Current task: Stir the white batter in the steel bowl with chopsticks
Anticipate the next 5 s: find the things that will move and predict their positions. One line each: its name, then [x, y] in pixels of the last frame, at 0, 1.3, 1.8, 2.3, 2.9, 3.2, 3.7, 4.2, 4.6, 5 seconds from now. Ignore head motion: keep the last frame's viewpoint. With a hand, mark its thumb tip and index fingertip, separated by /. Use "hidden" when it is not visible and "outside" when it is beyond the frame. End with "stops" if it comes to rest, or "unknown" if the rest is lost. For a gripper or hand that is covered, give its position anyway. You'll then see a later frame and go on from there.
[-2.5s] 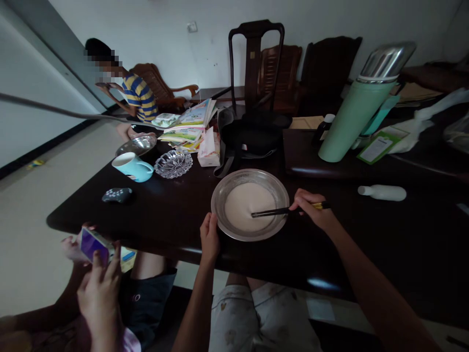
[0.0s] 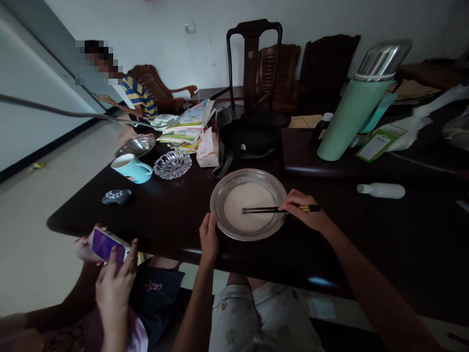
pair of black chopsticks with gold bands: [280, 209] [294, 206] [278, 206] [293, 201] [280, 202] [276, 206] [293, 204] [278, 206] [290, 201] [292, 200]
left hand: [215, 214]/[216, 226] [215, 214]/[215, 226] [214, 214]/[215, 226] [215, 214]/[216, 226] [214, 214]/[216, 224] [214, 214]/[215, 226] [215, 214]/[215, 226] [215, 214]/[217, 224] [214, 214]/[217, 224] [211, 205]/[215, 212]
right hand: [284, 203]/[282, 210] [295, 191]/[290, 206] [283, 204]/[282, 209] [294, 191]/[289, 204] [284, 200]/[283, 206] [281, 205]/[280, 209] [295, 192]/[289, 206] [284, 204]/[283, 209] [290, 196]/[288, 206] [291, 193]/[288, 204]

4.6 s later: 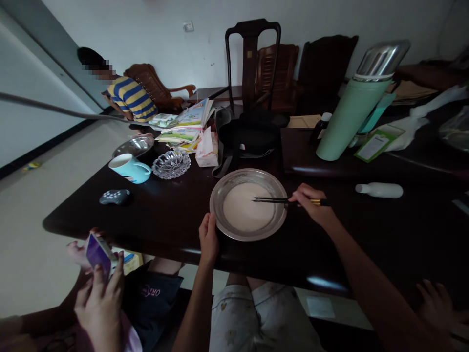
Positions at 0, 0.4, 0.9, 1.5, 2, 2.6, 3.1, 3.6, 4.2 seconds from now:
pair of black chopsticks with gold bands: [289, 200] [291, 200] [280, 207] [287, 206] [282, 199] [280, 211] [275, 209] [293, 198] [278, 205]
left hand: [214, 214]/[216, 224] [211, 205]/[215, 212] [212, 193]/[211, 205] [209, 192]/[211, 204] [209, 191]/[212, 204] [204, 189]/[211, 203] [205, 190]/[211, 203] [208, 192]/[212, 202] [211, 193]/[211, 206]
right hand: [290, 196]/[288, 206] [291, 193]/[288, 204] [284, 199]/[282, 207] [290, 194]/[285, 205] [286, 196]/[285, 203] [284, 199]/[281, 208] [279, 204]/[278, 210] [290, 190]/[286, 201] [285, 199]/[284, 206]

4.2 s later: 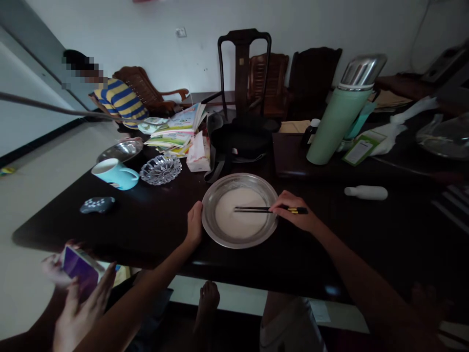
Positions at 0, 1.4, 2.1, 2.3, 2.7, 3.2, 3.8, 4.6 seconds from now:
pair of black chopsticks with gold bands: [270, 210] [275, 208] [279, 206] [272, 216] [270, 211] [286, 210] [284, 206] [276, 212]
right hand: [278, 205]/[276, 212] [282, 205]/[279, 212] [283, 203]/[279, 212] [278, 209]/[275, 215] [278, 208]/[275, 214] [286, 200]/[281, 213] [286, 200]/[282, 212] [280, 202]/[278, 212]

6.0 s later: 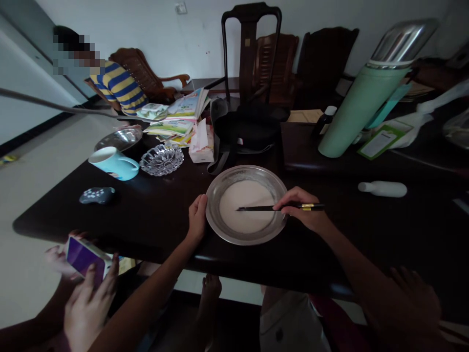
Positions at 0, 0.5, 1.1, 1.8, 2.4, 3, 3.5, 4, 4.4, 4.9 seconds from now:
pair of black chopsticks with gold bands: [280, 207] [294, 198] [286, 194] [291, 194] [282, 205] [301, 204] [281, 204] [300, 202] [296, 204] [282, 201]
right hand: [284, 205]/[288, 203] [332, 195]/[308, 188] [309, 182]/[307, 190] [306, 186]/[298, 197] [297, 195]/[292, 205] [307, 191]/[300, 206] [296, 199]/[290, 207] [306, 192]/[298, 206] [301, 195]/[295, 207] [295, 199]/[290, 206]

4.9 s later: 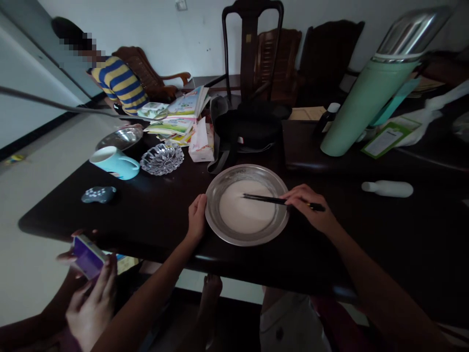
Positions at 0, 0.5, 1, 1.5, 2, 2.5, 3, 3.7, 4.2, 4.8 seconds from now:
pair of black chopsticks with gold bands: [283, 201] [299, 204] [281, 203] [299, 207] [283, 207] [300, 207] [283, 207] [284, 203] [299, 211] [300, 204]
right hand: [296, 199]/[291, 207] [305, 193]/[297, 206] [294, 200]/[290, 207] [305, 194]/[298, 208] [301, 197]/[294, 209] [307, 193]/[300, 208] [299, 200]/[293, 210] [299, 201]/[294, 209] [306, 196]/[300, 211] [307, 194]/[300, 208]

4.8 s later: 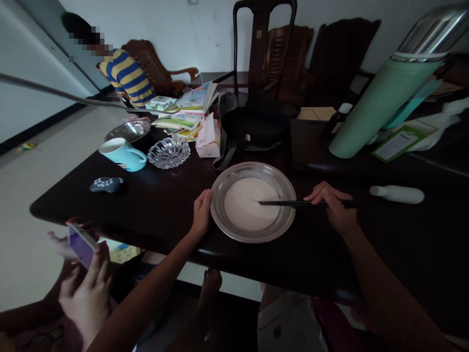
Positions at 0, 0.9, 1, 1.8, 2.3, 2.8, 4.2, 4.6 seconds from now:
pair of black chopsticks with gold bands: [306, 203] [290, 201] [305, 202] [298, 210] [302, 201] [296, 211] [292, 202] [304, 203]
right hand: [314, 193]/[306, 207] [304, 199]/[299, 207] [311, 194]/[304, 207] [309, 196]/[303, 210] [312, 195]/[304, 207] [308, 199]/[302, 211] [307, 198]/[301, 208] [312, 195]/[304, 207]

